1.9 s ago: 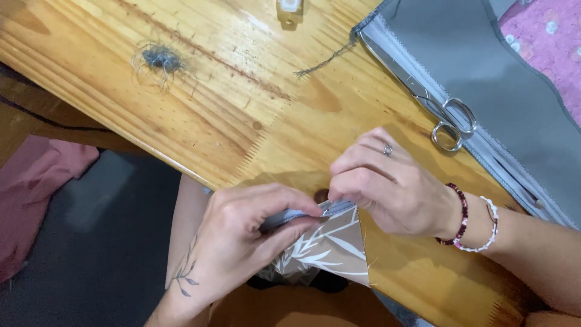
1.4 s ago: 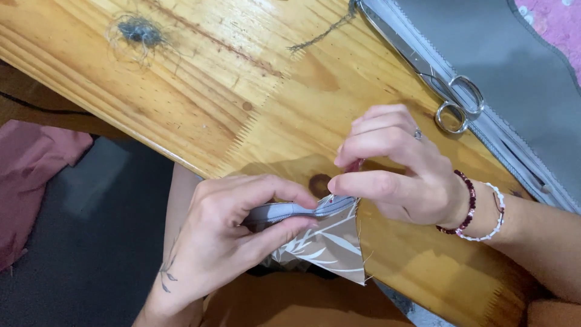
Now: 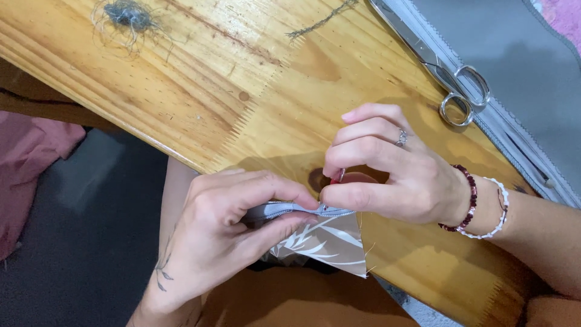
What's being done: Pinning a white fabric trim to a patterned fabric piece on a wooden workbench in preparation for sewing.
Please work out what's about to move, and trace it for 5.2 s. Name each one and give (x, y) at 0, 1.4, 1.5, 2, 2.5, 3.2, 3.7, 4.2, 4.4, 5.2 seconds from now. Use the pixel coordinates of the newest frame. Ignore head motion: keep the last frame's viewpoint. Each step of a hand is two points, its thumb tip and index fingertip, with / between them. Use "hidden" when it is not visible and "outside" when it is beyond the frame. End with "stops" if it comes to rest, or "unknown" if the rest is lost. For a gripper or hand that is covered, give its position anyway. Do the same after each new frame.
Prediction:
brown leaf-patterned fabric with pale zipper trim: (320, 238) (319, 232) (316, 232) (319, 230) (321, 230) (322, 232) (323, 235) (315, 224) (317, 227) (323, 229)
red and clear seam ripper: (338, 175) (346, 177) (353, 168) (351, 157) (346, 159) (342, 164) (342, 167) (346, 160) (350, 151) (352, 154)
left hand: (313, 217)/(313, 208) (309, 201)/(314, 198) (300, 199)/(300, 195) (314, 205)/(322, 189) (311, 207)/(321, 192) (312, 204)/(321, 195) (316, 202)/(320, 199) (297, 188)/(300, 189) (305, 194)/(308, 196) (314, 204)/(322, 193)
right hand: (338, 183)/(324, 194) (344, 190)/(334, 199) (353, 177)/(342, 196) (338, 158)/(334, 174) (335, 158)/(328, 177) (333, 171)/(328, 182) (332, 172)/(330, 188) (348, 179)/(343, 188) (351, 156)/(340, 176) (344, 158)/(338, 175)

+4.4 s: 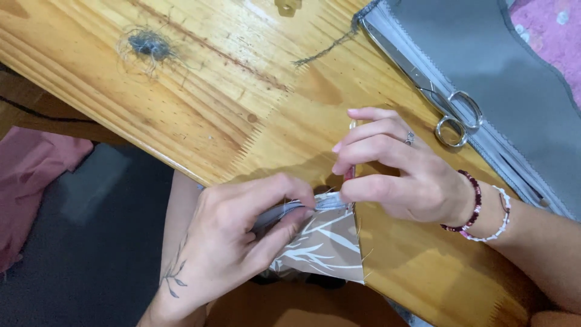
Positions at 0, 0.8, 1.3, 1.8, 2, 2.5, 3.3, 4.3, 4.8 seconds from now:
brown leaf-patterned fabric with pale zipper trim: (318, 242) (323, 244) (323, 245) (322, 246) (322, 247) (324, 247) (320, 240) (309, 269) (230, 283)
red and clear seam ripper: (350, 169) (352, 173) (348, 176) (346, 179) (345, 180) (358, 173) (380, 160) hidden hidden
left hand: (307, 210)/(310, 211) (315, 219)/(323, 209) (309, 220)/(324, 209) (310, 217)/(324, 209) (311, 217)/(325, 211) (312, 215)/(327, 212) (308, 208)/(303, 181) (308, 228)/(312, 228) (214, 251)/(228, 244)
right hand: (350, 174)/(340, 193) (343, 176)/(339, 192) (343, 176)/(332, 190) (340, 181)/(333, 194) (337, 185)/(333, 196) (350, 191)/(332, 199) (355, 193)/(340, 158) (286, 118)/(289, 127) (154, 36)/(164, 42)

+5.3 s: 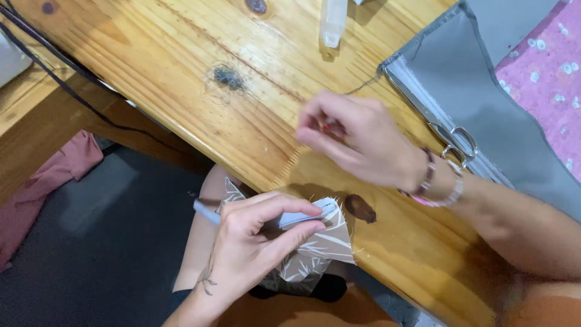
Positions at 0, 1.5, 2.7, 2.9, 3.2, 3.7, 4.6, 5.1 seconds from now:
brown leaf-patterned fabric with pale zipper trim: (307, 250) (354, 232) (352, 233) (352, 233) (351, 232) (355, 235) stops
red and clear seam ripper: (327, 128) (382, 190) hidden hidden hidden (381, 189) stops
left hand: (324, 228)/(318, 216) (356, 215)/(359, 200) (356, 213)/(356, 202) (355, 214)/(356, 201) (355, 212)/(358, 200) (355, 211)/(362, 210) (356, 210)/(364, 206) (362, 218)/(361, 208)
right hand: (298, 134)/(301, 136) (377, 187)/(364, 194) (386, 170)/(369, 194) (385, 170)/(368, 195) (385, 170)/(368, 198) (373, 185)/(363, 205) (377, 179)/(371, 199) (377, 177)/(369, 202)

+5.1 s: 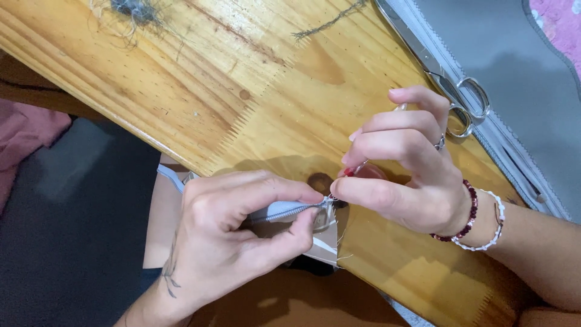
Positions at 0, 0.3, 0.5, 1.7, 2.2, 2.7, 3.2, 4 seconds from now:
brown leaf-patterned fabric with pale zipper trim: (313, 234) (316, 237) (316, 239) (313, 239) (310, 244) (314, 247) (315, 249) (316, 253)
left hand: (319, 214)/(318, 200) (318, 211)/(316, 202) (318, 210)/(317, 203) (315, 208)/(318, 201) (322, 215)/(324, 202) (323, 208)/(328, 201) (323, 206)/(315, 204) (323, 201)/(322, 200)
right hand: (347, 153)/(333, 188) (349, 151)/(331, 189) (342, 155)/(326, 192) (347, 159)/(329, 190) (336, 185)/(330, 192) (330, 192)/(322, 192) (339, 200)/(321, 173) (360, 153)/(344, 172)

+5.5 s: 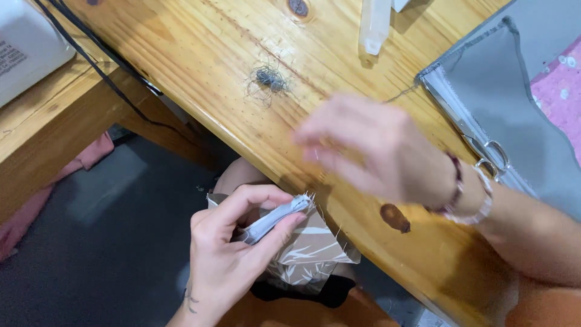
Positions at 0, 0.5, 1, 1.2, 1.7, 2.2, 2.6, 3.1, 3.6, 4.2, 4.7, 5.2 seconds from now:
brown leaf-patterned fabric with pale zipper trim: (300, 250) (310, 239) (310, 249) (311, 252) (335, 258) (346, 253) (351, 248) (358, 249) (358, 256) (353, 256) (354, 263) (354, 249)
red and clear seam ripper: hidden hidden hidden hidden (398, 205) (411, 202) (417, 194) (423, 242) (421, 233) (420, 224) (403, 231) (417, 181)
left hand: (303, 217)/(290, 204) (310, 206)/(287, 191) (321, 207)/(308, 210) (319, 211)/(309, 211) (342, 214)/(336, 207) (342, 203)/(336, 199) (353, 195)/(348, 187) (366, 218)/(365, 204) (351, 234)/(361, 224) (351, 215)/(361, 221) (366, 218)/(368, 228) (360, 196)/(368, 202)
right hand: (307, 148)/(302, 151) (310, 195)/(312, 188) (312, 88)/(309, 91) (311, 71)/(287, 71) (342, 229)/(340, 217) (355, 218)/(355, 211) (362, 208)/(367, 207) (389, 215)/(376, 208) (390, 229)/(375, 212) (368, 223)/(367, 211) (364, 214)/(364, 207) (380, 184)/(382, 196)

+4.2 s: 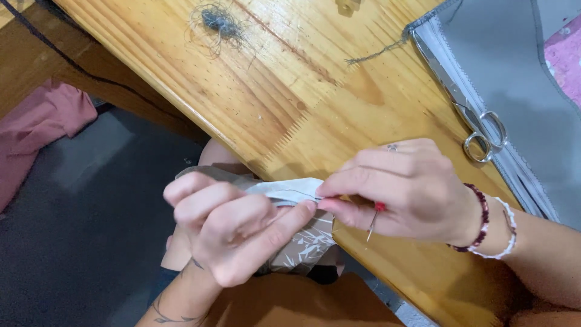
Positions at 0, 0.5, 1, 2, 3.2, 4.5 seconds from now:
brown leaf-patterned fabric with pale zipper trim: (298, 243) (301, 251) (302, 234) (282, 259) (266, 303) (232, 260)
red and clear seam ripper: (379, 209) (359, 217) (380, 156) outside (361, 118) (361, 118)
left hand: (301, 195)/(309, 202) (321, 199)/(321, 211) (315, 172)/(323, 180) (291, 202)/(293, 194) (269, 243)/(264, 229) (243, 57)/(242, 52)
right hand: (321, 205)/(323, 190) (319, 195)/(321, 186) (338, 158)/(341, 173) (221, 21)/(221, 14) (278, 266)/(258, 219) (297, 239)/(295, 228)

